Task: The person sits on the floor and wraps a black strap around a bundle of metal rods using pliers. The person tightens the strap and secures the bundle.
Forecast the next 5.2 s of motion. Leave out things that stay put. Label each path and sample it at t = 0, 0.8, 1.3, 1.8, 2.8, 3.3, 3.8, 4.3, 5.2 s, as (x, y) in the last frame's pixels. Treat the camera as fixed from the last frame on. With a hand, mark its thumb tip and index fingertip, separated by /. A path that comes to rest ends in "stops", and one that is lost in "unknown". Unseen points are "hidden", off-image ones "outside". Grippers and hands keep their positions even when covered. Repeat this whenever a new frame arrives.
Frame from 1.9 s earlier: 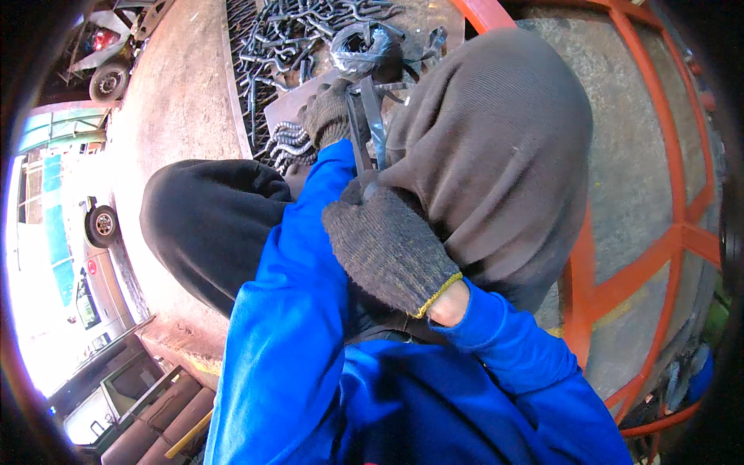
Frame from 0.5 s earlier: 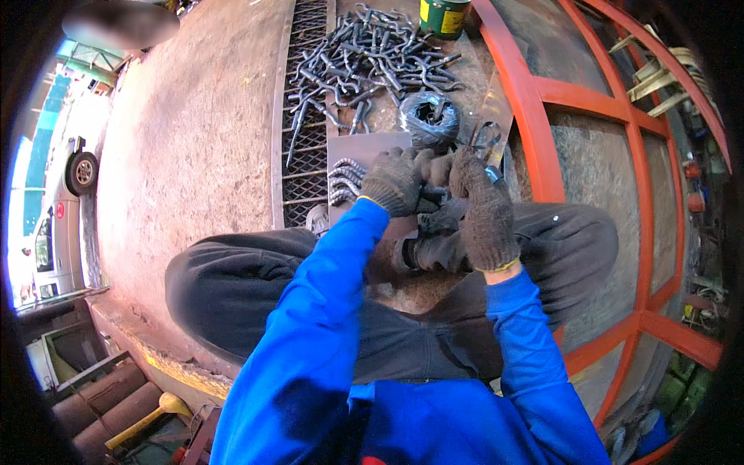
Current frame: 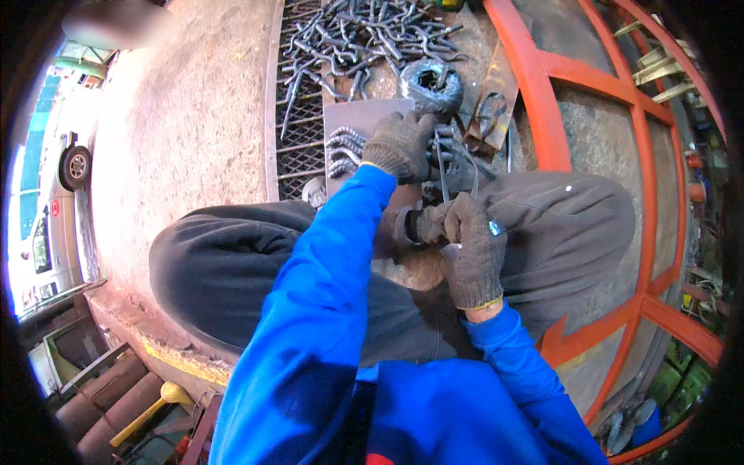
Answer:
bundle of bent metal rods: (360, 151) (368, 152) (368, 153) (377, 157) (381, 155) (382, 152) (386, 156) (373, 156) (354, 157)
black plastic strap: (444, 177) (449, 205) (463, 145) (463, 139) (464, 79) (470, 77) (455, 128) (458, 165) (455, 170)
left hand: (427, 160)/(426, 120) (429, 159)/(428, 126) (428, 158)/(426, 121) (436, 159)/(430, 129) (435, 154)/(436, 117) (444, 148)/(431, 129) (445, 135)/(434, 131) (428, 133)/(424, 134) (414, 130)/(409, 129)
right hand: (450, 214)/(451, 225) (457, 238)/(448, 264) (439, 168)/(458, 160) (455, 166)/(465, 156) (450, 121)/(460, 114) (451, 110)/(455, 107) (457, 49)/(454, 82) (499, 162)/(488, 184) (456, 241)/(456, 202)

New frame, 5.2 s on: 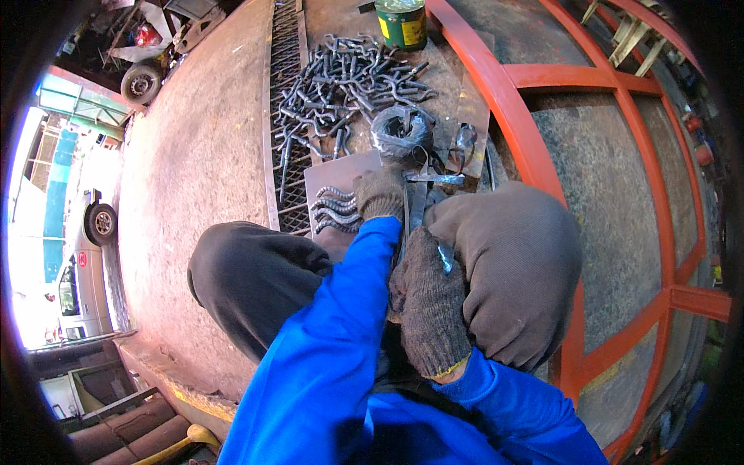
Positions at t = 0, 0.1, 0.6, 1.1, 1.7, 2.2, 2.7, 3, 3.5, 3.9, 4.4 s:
bundle of bent metal rods: (350, 208) (375, 199) (359, 199) (364, 201) (364, 204) (365, 211) (354, 212) (362, 210) (366, 211) (359, 213) (357, 209)
black plastic strap: (414, 209) (442, 210) (425, 212) (450, 241) (520, 131) (453, 166) (453, 185) (438, 171) (449, 188) (443, 197) (467, 178)
left hand: (401, 175)/(399, 175) (411, 173)/(407, 173) (409, 174)/(405, 174) (421, 205)/(414, 163) (428, 201)/(411, 155) (430, 203)/(411, 159) (426, 208)/(401, 156) (427, 205)/(407, 158) (424, 204)/(408, 160) (425, 207)/(407, 161) (434, 200)/(421, 153)
right hand: (425, 277)/(416, 240) (427, 279)/(419, 243) (418, 274)/(417, 248) (530, 165)/(526, 211) (590, 101)/(604, 119) (532, 322)/(526, 319) (567, 263)/(585, 227) (444, 185)/(445, 187) (461, 211)/(461, 221) (450, 234)/(448, 234) (440, 204)/(432, 193)

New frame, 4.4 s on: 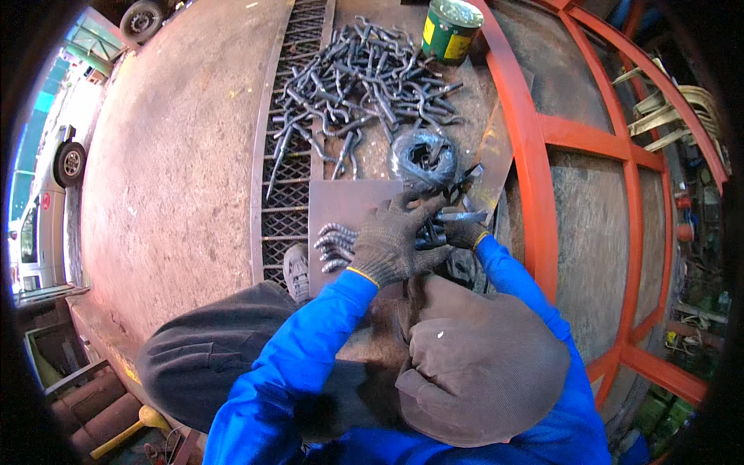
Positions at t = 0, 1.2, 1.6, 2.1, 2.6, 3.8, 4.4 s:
bundle of bent metal rods: (352, 244) (350, 240) (352, 244) (352, 241) (355, 241) (366, 232) (351, 231)
black plastic strap: (459, 216) (451, 211) (455, 216) (455, 220) (454, 221) (494, 220) (466, 283)
left hand: (437, 251)/(434, 198) (421, 224)/(408, 195) (430, 231)/(417, 197) (437, 247)/(426, 198) (435, 244)/(413, 192) (434, 221)/(415, 190) (410, 225)/(406, 199)
right hand: (428, 237)/(420, 223) (425, 206)/(419, 201) (442, 271)/(435, 265) (435, 261)/(430, 254) (429, 178)/(426, 174) (458, 253)/(466, 248) (436, 293)/(444, 288)

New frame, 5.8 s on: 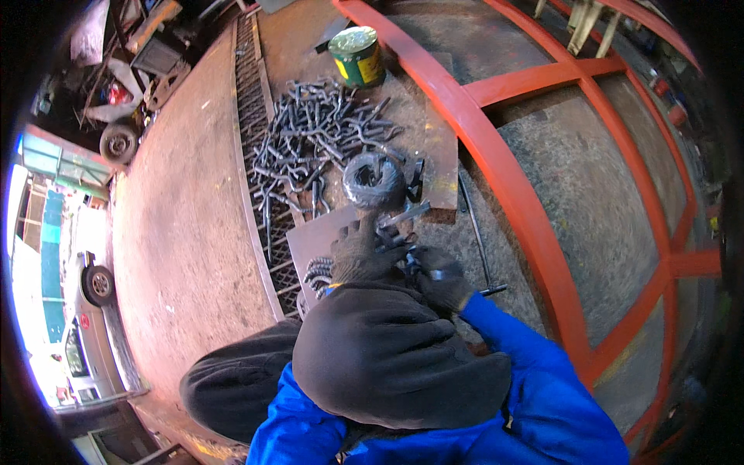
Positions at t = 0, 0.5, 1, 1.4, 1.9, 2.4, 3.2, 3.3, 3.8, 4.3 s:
bundle of bent metal rods: (329, 267) (335, 270) (338, 269) (339, 273) (332, 272) (333, 272) (336, 270) (334, 268) (343, 249) (352, 231)
black plastic strap: (421, 265) (464, 299) (462, 254) (478, 283) (413, 228) (412, 235) (383, 207) (382, 210) (377, 222) (372, 235)
left hand: (403, 252)/(373, 212) (401, 253)/(376, 213) (407, 255)/(380, 217) (407, 257)/(381, 220) (406, 255)/(378, 218) (404, 257)/(375, 219) (389, 223)/(384, 216) (383, 225)/(385, 218) (352, 216)/(354, 205) (295, 219)/(293, 214)
right hand: (415, 271)/(411, 256) (507, 320)/(514, 307) (485, 255)/(470, 220) (503, 303)/(487, 285) (407, 280)/(402, 269) (398, 244)/(389, 239) (394, 206)/(390, 200) (390, 208)/(391, 203) (369, 231)/(374, 227) (398, 251)/(405, 232)

